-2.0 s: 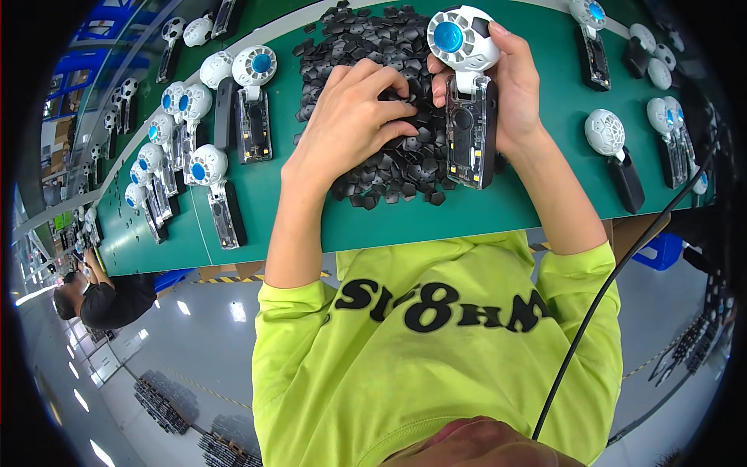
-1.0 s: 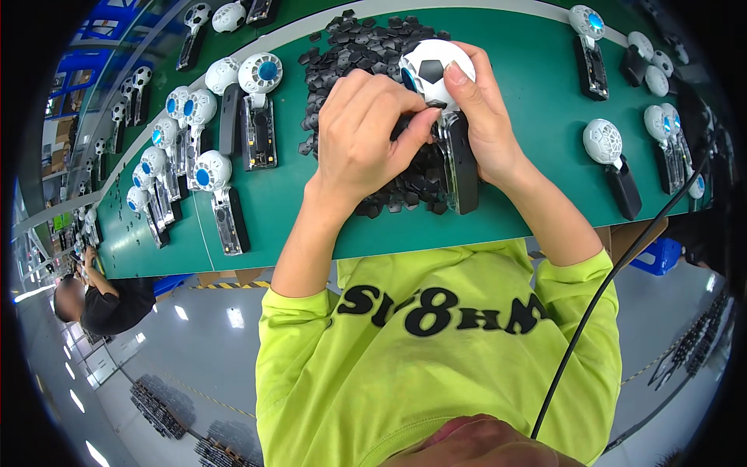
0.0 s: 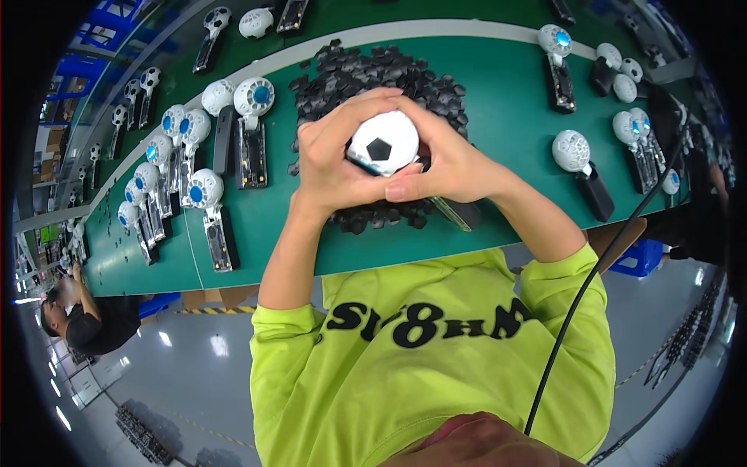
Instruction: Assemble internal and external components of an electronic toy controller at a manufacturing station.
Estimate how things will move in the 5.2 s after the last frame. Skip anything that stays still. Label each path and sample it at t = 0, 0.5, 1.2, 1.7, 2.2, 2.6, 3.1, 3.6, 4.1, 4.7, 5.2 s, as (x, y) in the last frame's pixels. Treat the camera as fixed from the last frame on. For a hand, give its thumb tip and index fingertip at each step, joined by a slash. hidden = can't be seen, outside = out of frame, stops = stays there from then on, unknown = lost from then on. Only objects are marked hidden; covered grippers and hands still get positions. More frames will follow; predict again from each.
soccer-ball handheld fan: (409, 167) (263, 146) (262, 183) (320, 245) (263, 280) (265, 269) (241, 272) (254, 270) (211, 277) (254, 279) (237, 290)
soccer-ball handheld fan: hidden outside (594, 63) (577, 76) stops
left hand: (410, 160)/(398, 107) (344, 141)/(292, 93) (359, 133)/(304, 88) (368, 180)/(359, 51) (331, 238)/(388, 69) (328, 251)/(409, 90) (297, 261)/(408, 94) (322, 265)/(401, 86) (269, 260)/(399, 95) (307, 270)/(418, 111) (293, 268)/(415, 115)
right hand: (395, 182)/(369, 97) (560, 19)/(558, 2) (600, 103)/(595, 88) (440, 64)/(425, 39) (399, 73)/(386, 58) (427, 96)/(413, 86) (419, 94)/(399, 83) (415, 81)/(397, 75) (416, 99)/(408, 93) (430, 104)/(422, 103) (429, 106)/(419, 106)

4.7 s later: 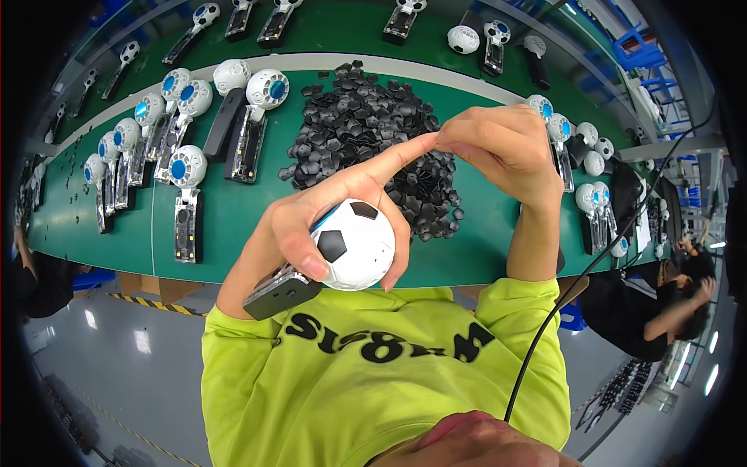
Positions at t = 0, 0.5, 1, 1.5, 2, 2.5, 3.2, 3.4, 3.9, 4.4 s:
soccer-ball handheld fan: (324, 260) (311, 262) (330, 255) (313, 249) (324, 239) (390, 129) (460, 46) (478, 45) (585, 89) (585, 89)
left hand: (318, 272)/(441, 149) (304, 267)/(439, 151) (333, 255)/(446, 153) (290, 236)/(443, 143) (302, 219)/(427, 106) (315, 88)/(346, 81) (375, 112)/(379, 95) (379, 119)/(384, 101) (390, 111)/(389, 93) (341, 107)/(343, 113)
right hand: (452, 146)/(449, 144) (450, 147)/(446, 145) (456, 153)/(453, 149) (461, 134)/(461, 127) (493, 63)/(491, 65) (459, 73)/(454, 76) (491, 49)/(463, 45) (485, 53)/(467, 52) (422, 87)/(413, 91) (436, 86)/(425, 89)

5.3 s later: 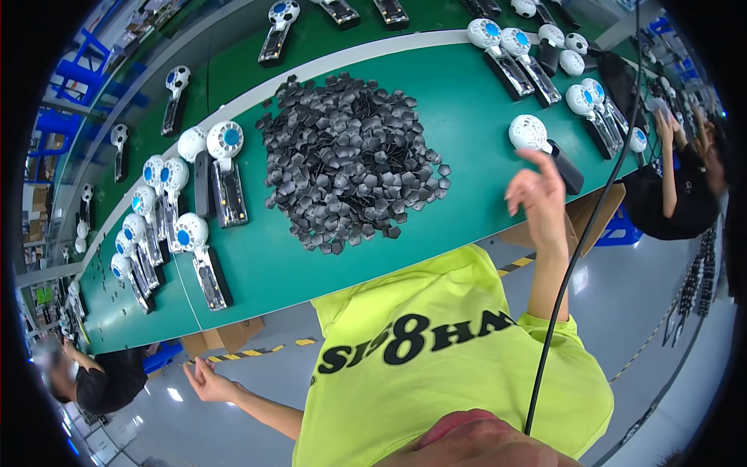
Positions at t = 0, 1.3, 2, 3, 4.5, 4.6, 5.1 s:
soccer-ball handheld fan: (546, 152) (546, 152) (546, 152) (546, 152) (536, 121) (485, 71) (411, 36)
left hand: (193, 364)/(193, 362) (162, 349)/(155, 347) (253, 267)/(250, 261) (267, 269)/(273, 272) (348, 173)/(353, 167) (344, 145)/(346, 136) (339, 142)/(332, 141)
right hand: (523, 183)/(517, 150) (683, 383)/(675, 401) unknown

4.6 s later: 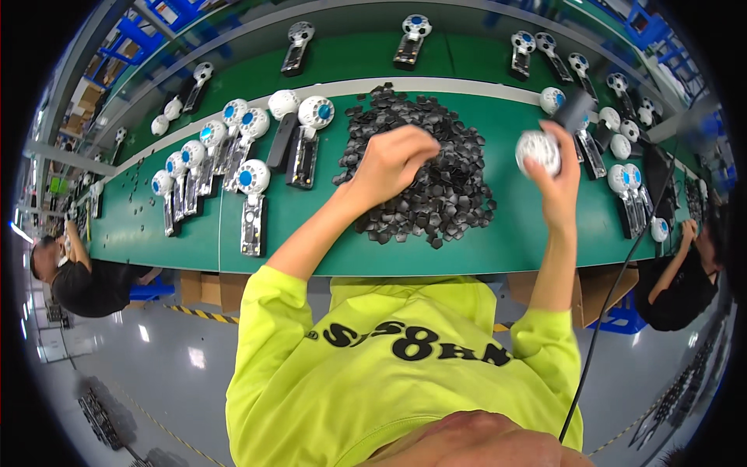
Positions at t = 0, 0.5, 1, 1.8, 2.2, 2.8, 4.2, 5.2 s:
soccer-ball handheld fan: (554, 134) (507, 87) (472, 99) (494, 113) (473, 119) (480, 120) stops
black pentagon piece: hidden (428, 142) (441, 150) (452, 168) (447, 147) (441, 148) (446, 154) (448, 152)
left hand: (429, 153)/(434, 147) (427, 149)/(422, 146) (439, 155)/(431, 152) (448, 166)/(444, 165) (445, 153)/(436, 153) (441, 153)/(429, 152) (442, 161)/(435, 158) (451, 166)/(441, 168)
right hand: (529, 159)/(541, 125) (493, 104)/(496, 78) (448, 155)/(460, 93) (513, 106)/(495, 92) (498, 109)/(469, 102) (489, 114)/(475, 102) (489, 120)/(495, 108) (503, 117)/(481, 108)

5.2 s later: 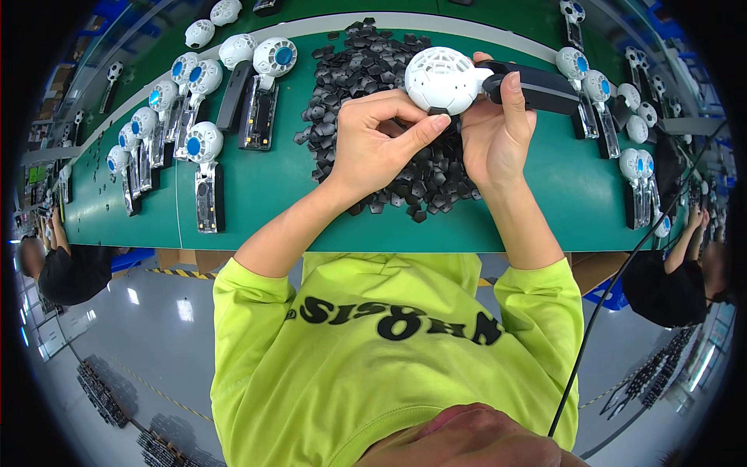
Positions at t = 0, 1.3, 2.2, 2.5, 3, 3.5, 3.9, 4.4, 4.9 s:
soccer-ball handheld fan: (488, 84) (485, 100) (496, 73) (494, 75) (445, 113) (504, 74) (471, 87) (454, 98) (436, 108)
black pentagon piece: hidden hidden hidden hidden hidden hidden hidden (402, 80) (397, 96)
left hand: (442, 130)/(428, 131) (456, 158)/(445, 84) (458, 158)/(452, 73) (466, 151)/(451, 81) (411, 115)/(391, 49) (412, 134)/(410, 113) (412, 114)/(407, 109) (394, 91)/(398, 77) (392, 104)/(388, 102)
right hand: (518, 76)/(489, 58) (450, 149)/(455, 66) (450, 116)/(473, 61) (429, 120)/(467, 61) (562, 150)/(466, 38) (491, 101)/(480, 41) (469, 92)/(444, 61) (446, 115)/(420, 70) (426, 136)/(412, 73)

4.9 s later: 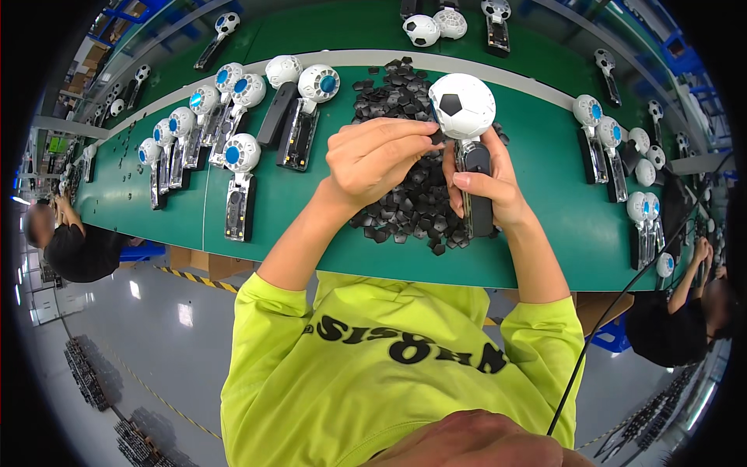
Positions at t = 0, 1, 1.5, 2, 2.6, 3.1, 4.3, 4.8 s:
soccer-ball handheld fan: (469, 152) (452, 167) (445, 177) (456, 190) (451, 125) (528, 145) (530, 131) (501, 176)
left hand: (432, 143)/(430, 142) (447, 145)/(433, 94) (436, 166)/(433, 108) (456, 177)/(458, 126) (416, 95)/(410, 67) (447, 136)/(449, 125) (434, 152)/(444, 144) (435, 142)/(439, 135)
right hand: (459, 176)/(450, 116) (449, 200)/(432, 132) (445, 210)/(414, 154) (429, 208)/(428, 136) (440, 169)/(438, 112) (515, 127)/(510, 103) (475, 127)/(501, 96) (454, 142)/(489, 105)

